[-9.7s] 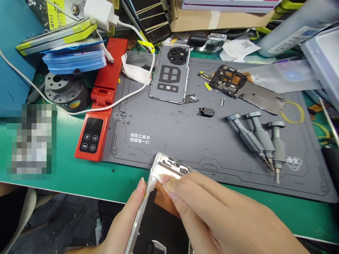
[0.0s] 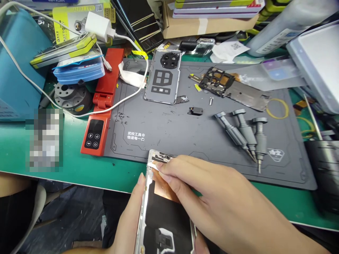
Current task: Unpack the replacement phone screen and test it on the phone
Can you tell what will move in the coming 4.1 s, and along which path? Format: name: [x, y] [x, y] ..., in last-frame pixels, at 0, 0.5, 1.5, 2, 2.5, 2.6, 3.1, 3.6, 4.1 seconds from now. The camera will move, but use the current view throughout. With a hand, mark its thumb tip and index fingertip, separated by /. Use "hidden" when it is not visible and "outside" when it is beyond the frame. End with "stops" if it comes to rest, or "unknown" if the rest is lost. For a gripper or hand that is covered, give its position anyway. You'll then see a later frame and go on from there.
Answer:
small metal scraper blade: [154, 167] [154, 166] [154, 165] [154, 172] [152, 175] [152, 169] [153, 176] [152, 180] [152, 179]
left hand: [139, 174]/[214, 242] [140, 174]/[210, 251] [137, 175]/[190, 241] [139, 176]/[187, 240] [140, 176]/[185, 239] [139, 176]/[191, 243] [143, 180]/[169, 194] [143, 189]/[149, 178] [147, 175]/[194, 197]
right hand: [170, 173]/[166, 191] [171, 170]/[173, 191] [173, 173]/[170, 191] [173, 177]/[172, 198] [176, 181]/[172, 204] [177, 180]/[170, 198] [179, 183]/[171, 204] [178, 188]/[174, 212] [178, 187]/[171, 210]

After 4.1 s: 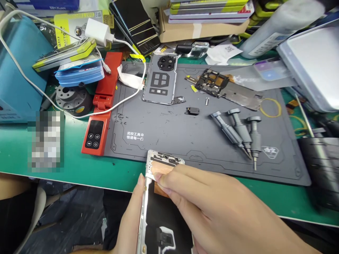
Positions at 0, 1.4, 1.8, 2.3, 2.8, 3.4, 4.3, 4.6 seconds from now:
small metal scraper blade: [151, 177] [152, 176] [151, 173] [153, 166] [152, 163] [152, 162] [153, 166] [152, 170]
left hand: [147, 173]/[192, 194] [143, 172]/[202, 206] [136, 173]/[206, 235] [142, 175]/[195, 237] [136, 177]/outside [140, 175]/outside [140, 175]/outside [144, 173]/[208, 235]
right hand: [176, 184]/[170, 207] [176, 181]/[173, 203] [172, 174]/[175, 196] [172, 173]/[172, 192] [170, 168]/[167, 185] [170, 168]/[168, 187] [171, 170]/[173, 189] [175, 174]/[171, 196]

